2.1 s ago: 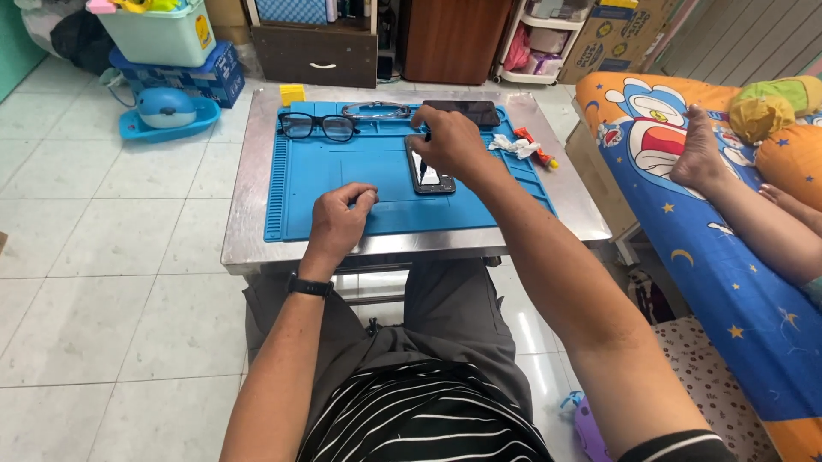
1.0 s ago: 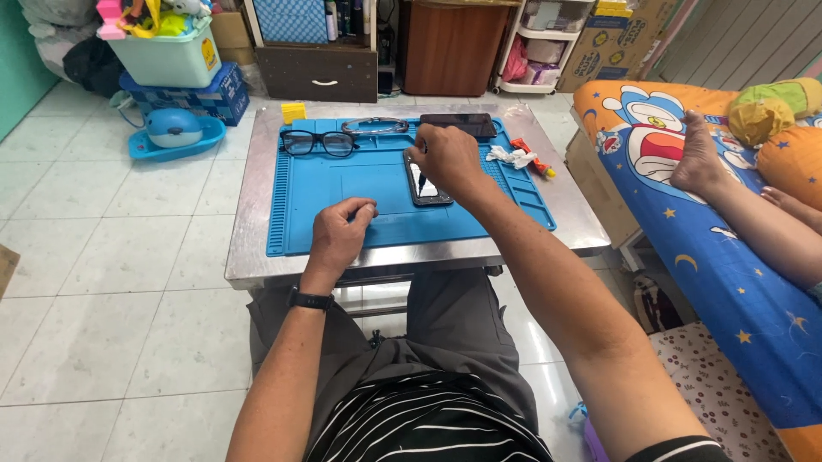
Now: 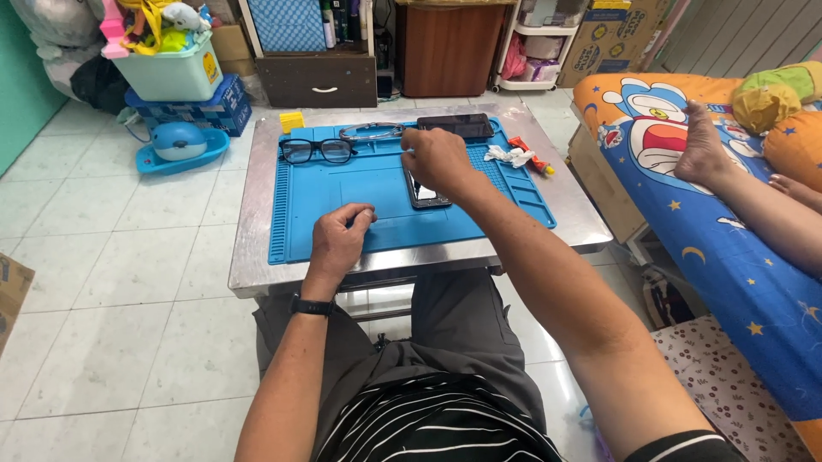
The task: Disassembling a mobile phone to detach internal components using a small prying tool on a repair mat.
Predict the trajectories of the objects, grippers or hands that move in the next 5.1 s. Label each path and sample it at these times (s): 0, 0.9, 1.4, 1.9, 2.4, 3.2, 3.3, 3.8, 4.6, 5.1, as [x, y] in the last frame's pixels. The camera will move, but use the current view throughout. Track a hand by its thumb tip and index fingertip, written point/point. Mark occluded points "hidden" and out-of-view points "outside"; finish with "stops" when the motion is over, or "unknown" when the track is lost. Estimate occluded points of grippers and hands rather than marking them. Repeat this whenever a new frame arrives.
left hand: [368, 211]/[376, 208] [368, 211]/[375, 208] [367, 211]/[375, 209] [369, 212]/[377, 209] [369, 211]/[377, 209] [369, 212]/[377, 211] [369, 212]/[377, 211] [370, 213]/[378, 211] [399, 234]/[405, 221] [420, 243]/[409, 218]

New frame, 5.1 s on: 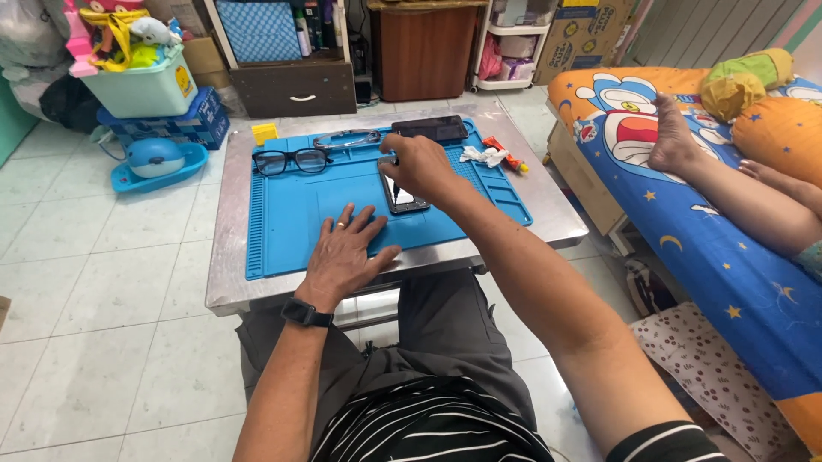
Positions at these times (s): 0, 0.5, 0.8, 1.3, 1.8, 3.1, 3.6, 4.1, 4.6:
small black screwdriver: [397, 180] [399, 180] [399, 178] [416, 179] [415, 179] [416, 179] [417, 179] [408, 179] [407, 178]
left hand: [398, 249]/[386, 224] [395, 252]/[386, 230] [390, 252]/[381, 230] [387, 251]/[378, 231] [386, 250]/[377, 231] [402, 232]/[400, 208] stops
right hand: [389, 165]/[381, 149] [388, 166]/[380, 150] [386, 160]/[383, 143] [404, 161]/[402, 144] [404, 164]/[402, 147] [408, 165]/[407, 150] [408, 164]/[409, 150] [398, 157]/[397, 149] [407, 170]/[382, 141]

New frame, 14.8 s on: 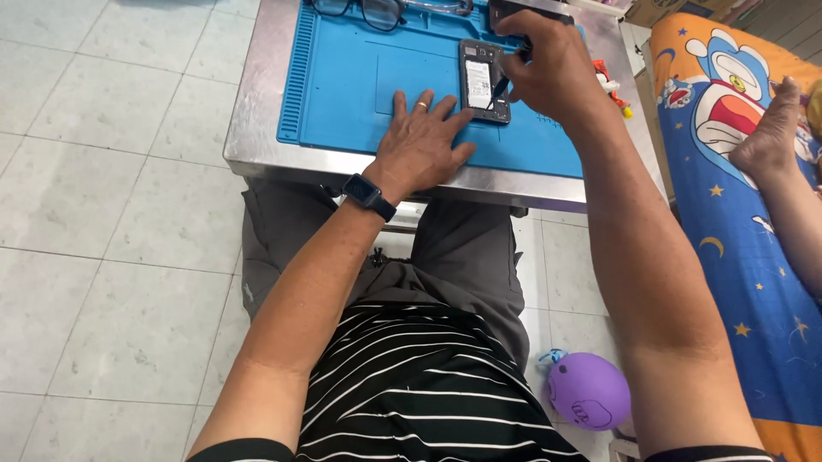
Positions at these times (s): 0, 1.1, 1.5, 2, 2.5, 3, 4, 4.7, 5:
right hand: [504, 53]/[500, 28] [506, 43]/[499, 27] [495, 42]/[490, 39] [515, 55]/[495, 4] [502, 50]/[500, 22] [500, 49]/[501, 24] [512, 53]/[508, 18] [497, 56]/[494, 29] [509, 56]/[517, 53]

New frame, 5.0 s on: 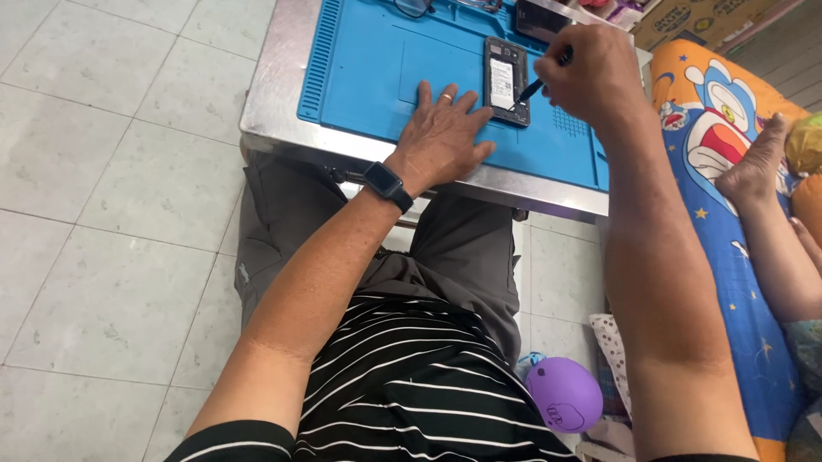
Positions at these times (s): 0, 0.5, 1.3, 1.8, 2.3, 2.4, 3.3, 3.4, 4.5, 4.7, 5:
left hand: [492, 142]/[488, 116] [491, 141]/[487, 116] [491, 144]/[492, 110] [496, 146]/[496, 122] [505, 155]/[499, 131] [505, 156]/[499, 131] [501, 155]/[494, 134] [501, 155]/[493, 134] [492, 158]/[488, 140] stops
right hand: [541, 59]/[548, 57] [538, 59]/[545, 36] [540, 46]/[542, 40] [527, 66]/[532, 15] [542, 58]/[529, 27] [547, 54]/[540, 34] [535, 65]/[521, 28] [537, 57]/[528, 35] [530, 63]/[528, 33] [533, 64]/[541, 19] [532, 53]/[544, 28]

